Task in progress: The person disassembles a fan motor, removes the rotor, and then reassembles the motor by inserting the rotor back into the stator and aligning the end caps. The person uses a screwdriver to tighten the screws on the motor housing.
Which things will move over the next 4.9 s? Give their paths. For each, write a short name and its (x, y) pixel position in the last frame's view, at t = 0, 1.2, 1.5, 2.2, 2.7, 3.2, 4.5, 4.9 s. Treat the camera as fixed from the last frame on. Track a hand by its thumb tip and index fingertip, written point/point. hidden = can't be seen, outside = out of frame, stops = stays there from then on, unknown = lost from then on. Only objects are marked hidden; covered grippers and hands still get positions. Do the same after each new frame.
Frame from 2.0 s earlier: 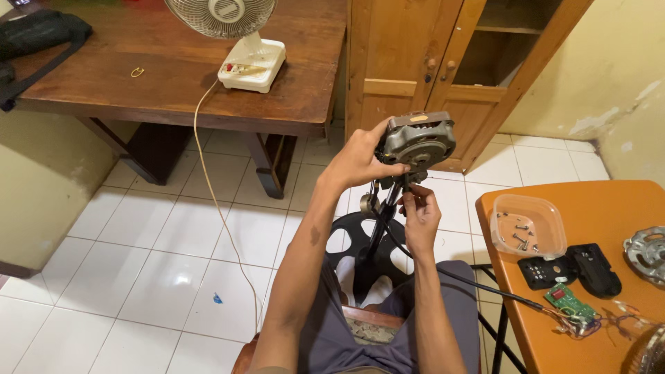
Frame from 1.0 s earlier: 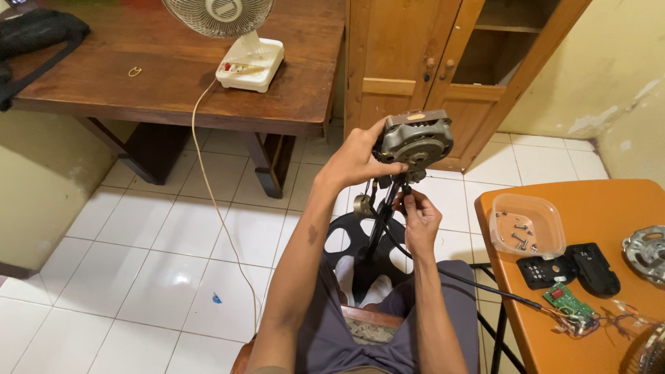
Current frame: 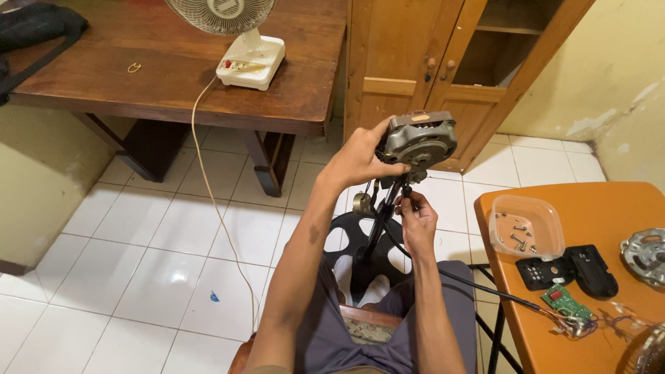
black-handled screwdriver: (406, 192) (406, 197) (478, 187) (456, 157) (456, 157) (452, 160) (455, 163) (458, 165)
right hand: (404, 199)/(403, 193) (410, 202)/(401, 203) (458, 182)/(455, 176) (433, 165)/(428, 158) (432, 166)/(424, 156) (443, 168)/(427, 166) (442, 169)/(426, 163) (445, 169)/(430, 171)

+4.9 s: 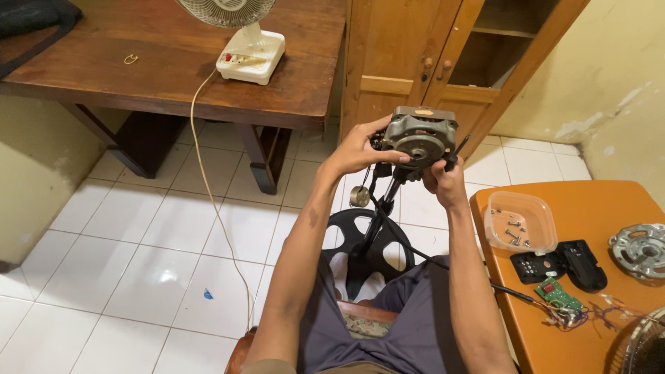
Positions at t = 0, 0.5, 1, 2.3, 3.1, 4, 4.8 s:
black-handled screwdriver: (453, 159) (452, 158) (423, 196) (406, 192) (406, 190) (401, 190) (399, 191)
left hand: (405, 161)/(406, 116) (409, 160)/(404, 114) (410, 163)/(400, 107) (422, 159)/(410, 101) (413, 164)/(403, 123) (413, 166)/(409, 105) (411, 167)/(405, 117)
right hand: (441, 163)/(426, 166) (439, 158)/(426, 165) (413, 193)/(415, 187) (402, 192)/(404, 185) (401, 192)/(405, 186) (398, 188)/(402, 182) (396, 194)/(400, 192)

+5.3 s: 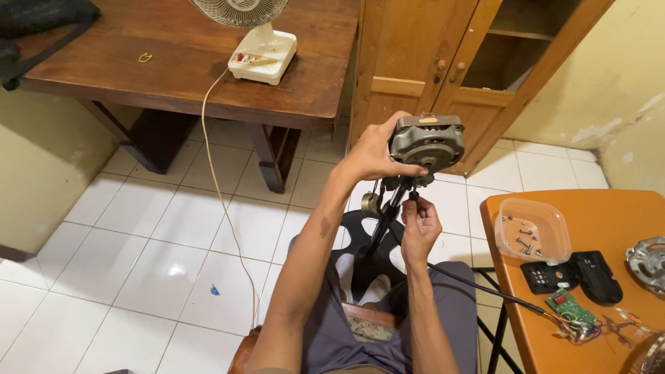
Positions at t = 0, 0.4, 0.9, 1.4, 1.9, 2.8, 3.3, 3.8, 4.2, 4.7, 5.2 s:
black-handled screwdriver: (414, 196) (413, 197) (413, 196) (411, 196) (410, 196) (502, 208) (491, 158) (496, 159) (486, 166) (496, 151) (478, 183)
left hand: (422, 173)/(416, 124) (422, 175)/(417, 125) (422, 176)/(418, 125) (422, 177)/(420, 125) (420, 178)/(417, 126) (422, 179)/(418, 112) (396, 134)/(399, 116) (400, 126)/(403, 111) (419, 141)/(409, 121) (415, 140)/(406, 113) (440, 155)/(408, 136)
right hand: (410, 203)/(412, 199) (410, 203)/(410, 200) (410, 200)/(404, 201) (409, 202)/(403, 199) (407, 203)/(404, 205) (472, 185)/(467, 190) (462, 130)/(454, 117) (466, 135)/(462, 131) (460, 139)/(461, 136) (473, 132)/(463, 127) (445, 159)/(454, 143)

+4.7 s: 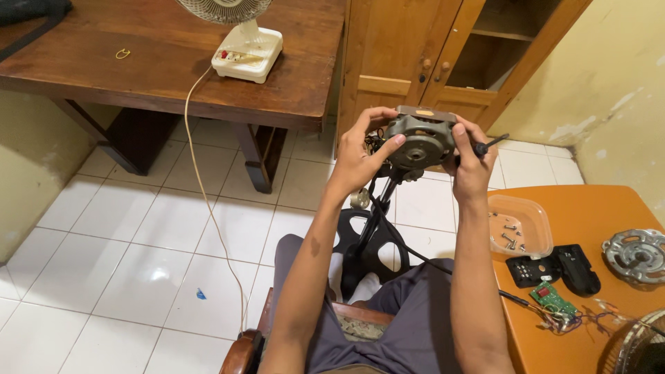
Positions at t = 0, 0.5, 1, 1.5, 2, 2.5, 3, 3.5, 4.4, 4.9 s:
black-handled screwdriver: (483, 148) (467, 180) (456, 167) (477, 152) (472, 150) (470, 152) (466, 149) (464, 155) (467, 152) (464, 164)
left hand: (405, 138)/(395, 111) (430, 152)/(398, 134) (408, 106)/(405, 90) (400, 121)/(405, 98) (401, 127)/(399, 110) (394, 136)/(392, 112) (407, 178)/(381, 114) (411, 177)/(390, 114) (411, 174)/(395, 116) (401, 154)/(382, 101)
right hand: (460, 129)/(451, 124) (434, 156)/(443, 141) (418, 151)/(449, 129) (442, 141)/(454, 119) (445, 133)/(451, 116) (446, 138)/(452, 116) (443, 133)/(444, 123) (439, 137)/(443, 124) (443, 136)/(442, 124) (441, 144)/(452, 121)

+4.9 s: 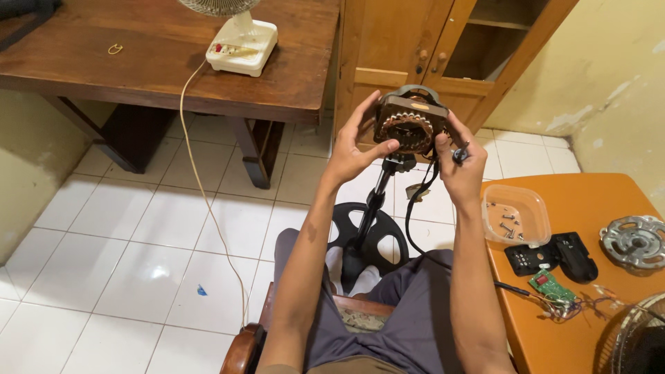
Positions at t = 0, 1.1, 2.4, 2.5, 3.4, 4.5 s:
black-handled screwdriver: (460, 155) (443, 230) (455, 211) (462, 202) (444, 192) (482, 242)
silver motor end cap with rotor: (634, 241) (634, 241) (634, 241) (634, 241) (426, 187) (446, 221)
left hand: (397, 146)/(377, 92) (433, 219)/(434, 200) (435, 205)/(436, 194) (440, 198)/(441, 187) (422, 168)/(405, 174) (446, 254)/(427, 247)
right hand: (438, 135)/(448, 112) (422, 219)/(428, 202) (443, 212)/(446, 207) (450, 200)/(453, 195) (422, 181)/(426, 182) (469, 244)/(458, 244)

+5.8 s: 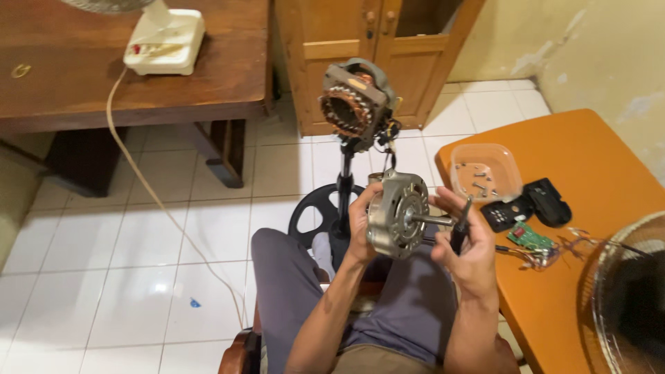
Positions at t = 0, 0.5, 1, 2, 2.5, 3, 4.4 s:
black-handled screwdriver: (460, 226) (451, 208) (446, 199) (435, 180) (436, 183) (460, 192) (464, 195)
silver motor end cap with rotor: (399, 215) (368, 206) (377, 196) (403, 199) (403, 204) (422, 209) (431, 215)
left hand: (382, 222)/(396, 187) (346, 213)/(367, 180) (377, 197)/(374, 173) (404, 211)/(398, 178) (404, 199)/(401, 184) (423, 218)/(416, 184) (432, 222)/(423, 196)
right hand: (439, 241)/(444, 195) (425, 208)/(425, 183) (368, 247)/(401, 155) (392, 239)/(416, 165) (394, 245)/(415, 168) (410, 253)/(437, 171) (422, 260)/(440, 176)

